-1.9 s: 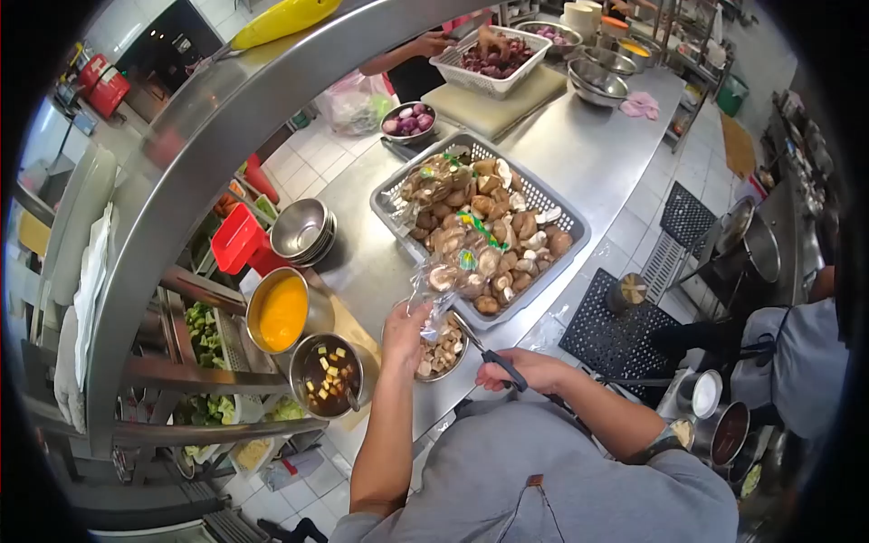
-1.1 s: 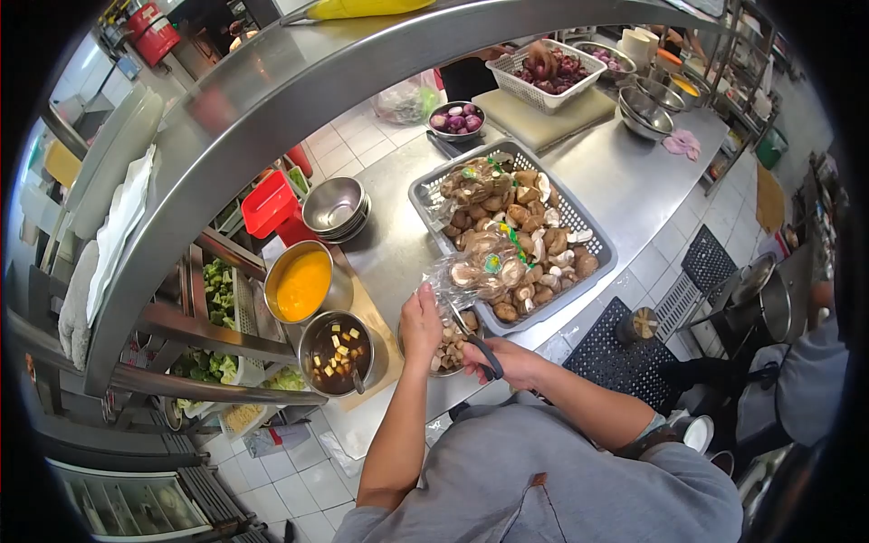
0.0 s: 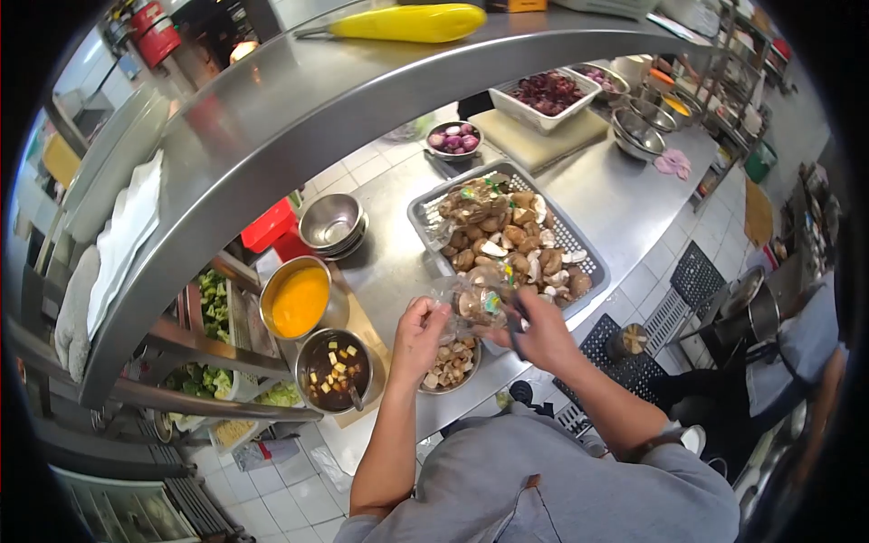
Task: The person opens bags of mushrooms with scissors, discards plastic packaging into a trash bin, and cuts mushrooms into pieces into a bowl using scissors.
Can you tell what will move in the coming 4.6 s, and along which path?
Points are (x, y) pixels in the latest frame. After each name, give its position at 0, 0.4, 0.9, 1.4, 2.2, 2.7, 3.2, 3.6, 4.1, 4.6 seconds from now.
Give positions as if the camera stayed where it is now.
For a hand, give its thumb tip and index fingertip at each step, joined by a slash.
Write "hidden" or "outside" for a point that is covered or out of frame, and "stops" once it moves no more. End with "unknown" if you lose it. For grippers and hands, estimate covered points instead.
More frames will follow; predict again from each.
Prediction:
black-handled kitchen scissors: (511, 312) (502, 271) (575, 218) (550, 239) (558, 239) (479, 183) (380, 248) (407, 215) (390, 241) (380, 242)
clear plastic mushroom bag with green label: (475, 299) (491, 292) (532, 267) (516, 283) (501, 286) (426, 287) (374, 297) (374, 283) (392, 285) (381, 287)
left hand: (444, 308)/(443, 319) (460, 290)/(456, 310) (431, 292)/(435, 316) (520, 277)/(515, 288) (444, 261)/(442, 255) (371, 284)/(376, 281) (338, 276)/(359, 279) (339, 280)/(363, 261) (392, 287)/(374, 264) (395, 299)/(381, 277)
right hand: (490, 335)/(513, 308) (494, 296)/(513, 291) (570, 226)/(578, 228) (532, 264)/(536, 259) (532, 269)/(537, 262) (459, 218)/(466, 218) (377, 273)/(391, 260) (383, 245)/(388, 235) (390, 260)/(400, 247) (390, 267)/(397, 258)

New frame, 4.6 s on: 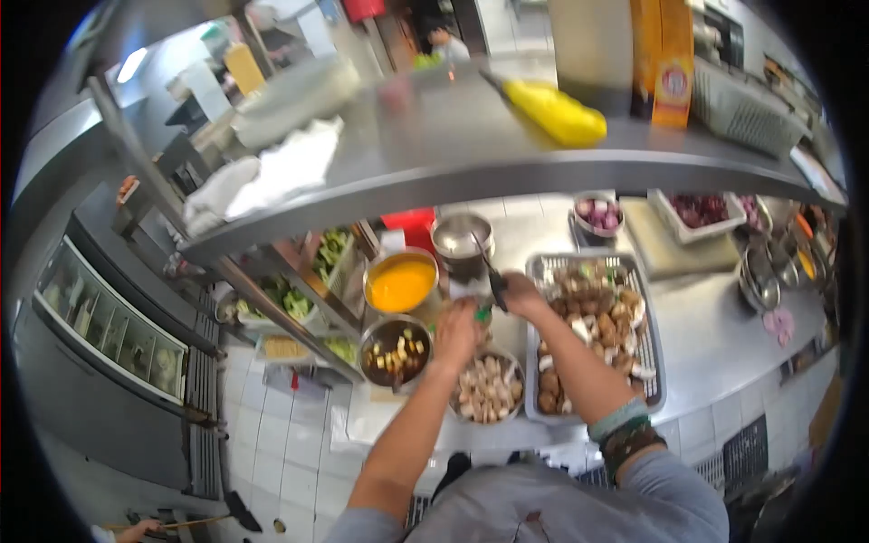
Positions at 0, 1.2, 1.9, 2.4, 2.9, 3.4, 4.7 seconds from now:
black-handled kitchen scissors: (492, 273) (504, 267) (492, 257) (479, 279) (490, 279) (478, 269) (469, 269)
left hand: (478, 325)/(477, 301) (446, 323)/(446, 316) (465, 287)/(460, 282) (464, 305)/(459, 302) (471, 301)/(465, 293) (482, 311)/(473, 292) (448, 310)/(443, 300)
right hand: (489, 297)/(499, 293) (492, 282)/(501, 281) (494, 276)/(500, 270) (476, 300)/(486, 290) (486, 300)/(492, 288) (483, 285)/(491, 277) (470, 283)/(480, 275)

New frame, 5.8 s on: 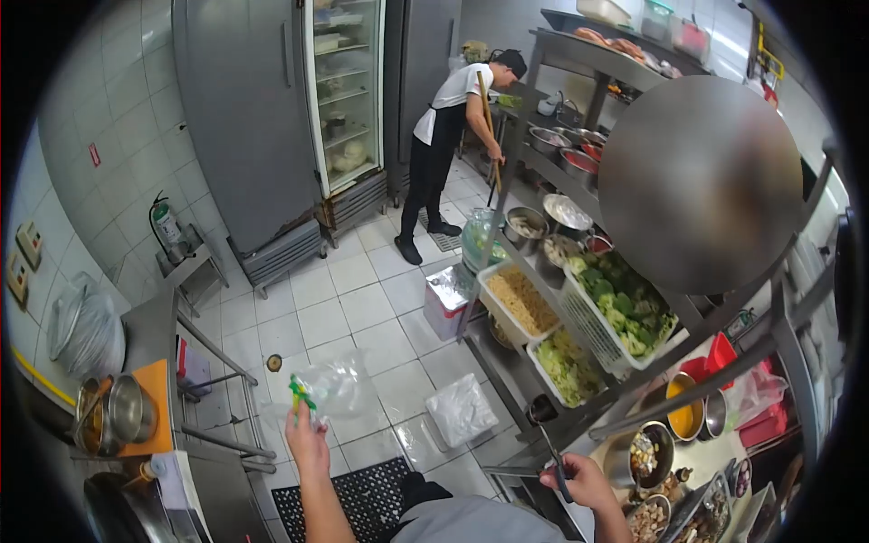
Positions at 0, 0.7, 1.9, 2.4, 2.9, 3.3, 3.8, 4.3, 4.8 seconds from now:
black-handled kitchen scissors: (557, 466) hidden (448, 434) (397, 437) (349, 436) (323, 476) (372, 527) outside outside
clear plastic mushroom bag with green label: (323, 390) (328, 328) (457, 207) (498, 213) hidden hidden hidden hidden hidden
left hand: (301, 404)/(304, 401) (319, 328)/(319, 331) (451, 204)/(453, 209) (505, 205)/(496, 216) (439, 315)/(435, 317) (452, 375)/(445, 368) (584, 510)/(587, 507) (660, 523)/(671, 510) (679, 475)/(679, 470)
right hand: (542, 481)/(551, 476) (477, 438)/(488, 448) (448, 423)/(442, 428) (356, 423)/(352, 421) (348, 419)/(332, 429) (323, 458)/(309, 460) (373, 514)/(358, 515) outside outside

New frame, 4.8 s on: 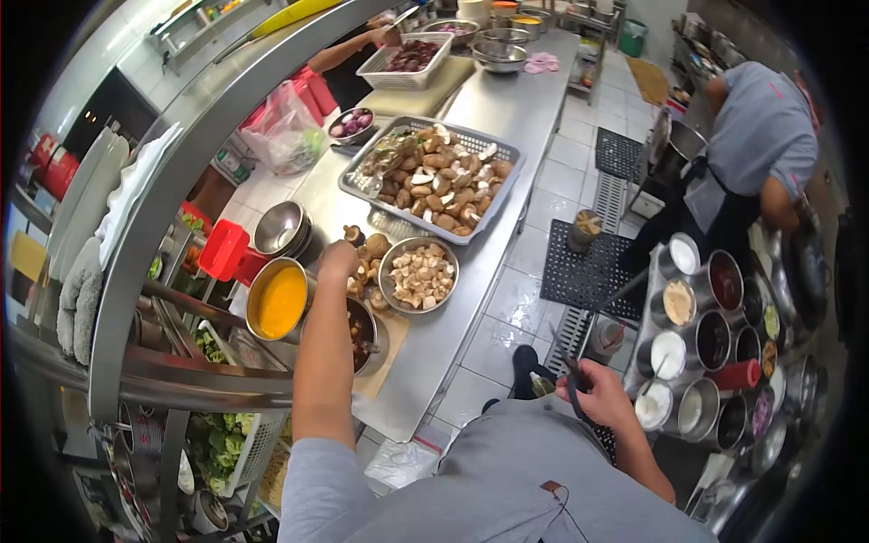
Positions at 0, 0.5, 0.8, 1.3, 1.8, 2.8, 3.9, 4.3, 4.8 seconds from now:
black-handled kitchen scissors: (572, 373) (513, 279) (472, 244) (449, 279) (453, 286) (469, 260) (481, 139) (484, 195) (439, 258)
brown shiitake mushroom: hidden hidden (356, 235) (412, 287) (418, 293) (418, 255) (475, 158) hidden hidden
brown shiitake mushroom: hidden (359, 269) (359, 269) (359, 269) (359, 269) (359, 269) (357, 267) (356, 266) (386, 255)
left hand: (352, 259)/(347, 258) (338, 296)/(336, 294) (356, 233)/(344, 231) (406, 293)/(400, 286) (413, 295)/(407, 293) (411, 259)/(401, 252) (360, 239)/(343, 230) (355, 266)/(345, 265) (379, 253)/(382, 261)
right hand: (560, 391)/(572, 383) (516, 296)/(521, 294) (488, 265)/(495, 250) (471, 295)/(472, 263) (463, 300)/(474, 278) (474, 276)/(490, 271) (469, 154)/(476, 159) (480, 214)/(486, 214) (454, 278)/(464, 248)

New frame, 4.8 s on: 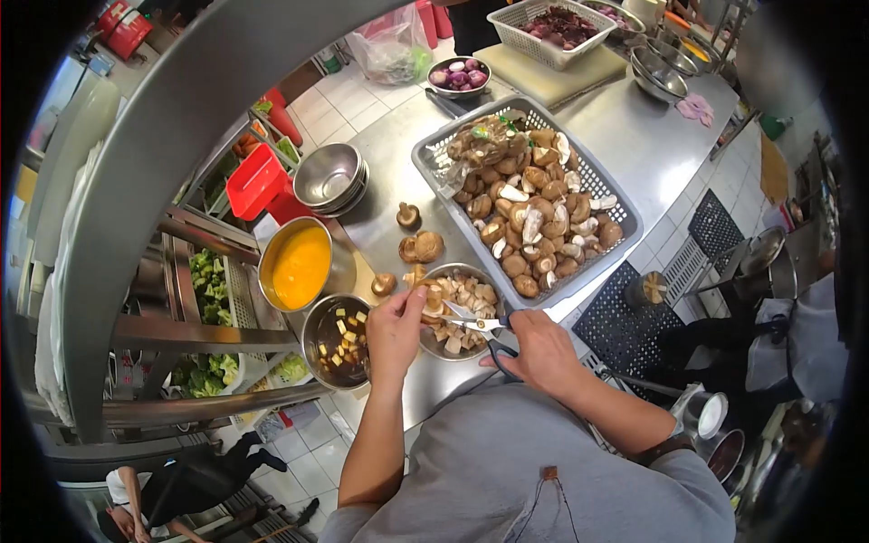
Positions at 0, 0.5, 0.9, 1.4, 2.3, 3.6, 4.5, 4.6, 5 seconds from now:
black-handled kitchen scissors: (486, 327) (478, 334) (505, 344) (499, 352) (555, 271) (502, 312) (484, 350) (491, 357) (494, 340)
brown shiitake mushroom: (428, 301) (440, 320) (433, 324) (448, 324) (529, 327) hidden hidden hidden hidden
brown shiitake mushroom: (384, 284) (384, 284) (384, 284) (384, 284) (384, 284) (425, 283) (440, 326) stops
left hand: (421, 291)/(423, 291) (435, 311)/(437, 313) (422, 316)/(427, 316) (438, 328)/(435, 310) (514, 326)/(517, 308) (425, 286)/(422, 267) (433, 328)/(431, 319) (434, 326)/(432, 318) (439, 325)/(437, 315)
right hand: (490, 362)/(518, 330) (478, 363)/(508, 339) (498, 358)/(508, 371) (492, 388)/(515, 369) (536, 316)/(548, 305) (500, 351)/(532, 328) (477, 378)/(511, 361) (479, 373)/(508, 376) (486, 378)/(519, 350)

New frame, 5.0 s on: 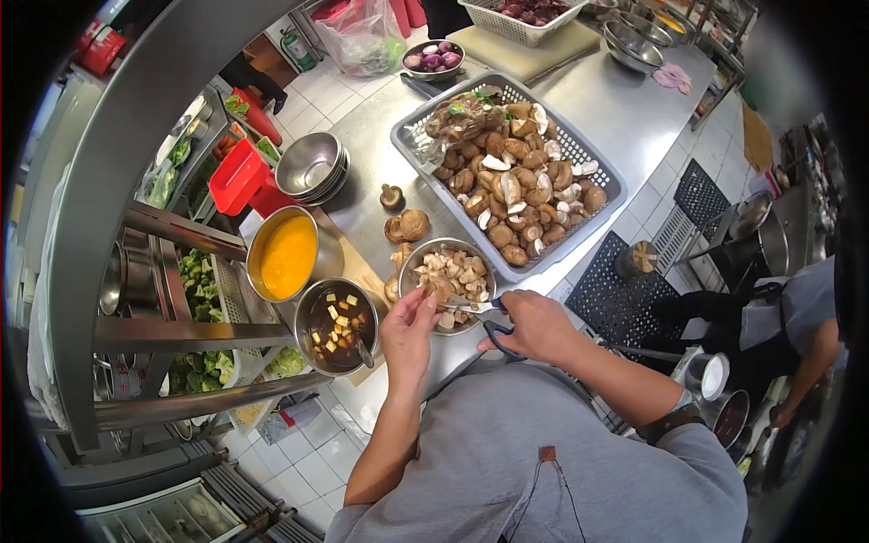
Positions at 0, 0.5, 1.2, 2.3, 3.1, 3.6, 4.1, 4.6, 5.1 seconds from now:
black-handled kitchen scissors: (486, 310) (482, 289) (478, 329) (560, 224) (584, 240) (490, 295) (478, 313) (462, 313) (496, 325)
brown shiitake mushroom: (434, 295) (435, 299) (408, 287) (518, 264) hidden hidden hidden hidden hidden
large brown shiitake mushroom: (414, 224) (414, 224) (414, 224) (414, 224) (415, 207) (427, 269) (417, 282) (423, 294) (416, 291)
left hand: (430, 299)/(427, 290) (424, 305)/(418, 293) (395, 298)/(389, 281) (512, 266)/(510, 249) (418, 221)/(411, 194) (401, 266)/(435, 249) (394, 293)/(403, 262) (407, 299)/(413, 276) (409, 295)/(413, 279)
right hand: (482, 348)/(513, 319) (470, 318)/(491, 308) (476, 369)/(483, 344) (538, 262)/(547, 249) (569, 258)/(577, 259) (490, 342)/(522, 303) (475, 360)/(510, 326) (464, 346)/(494, 326) (493, 351)/(501, 346)

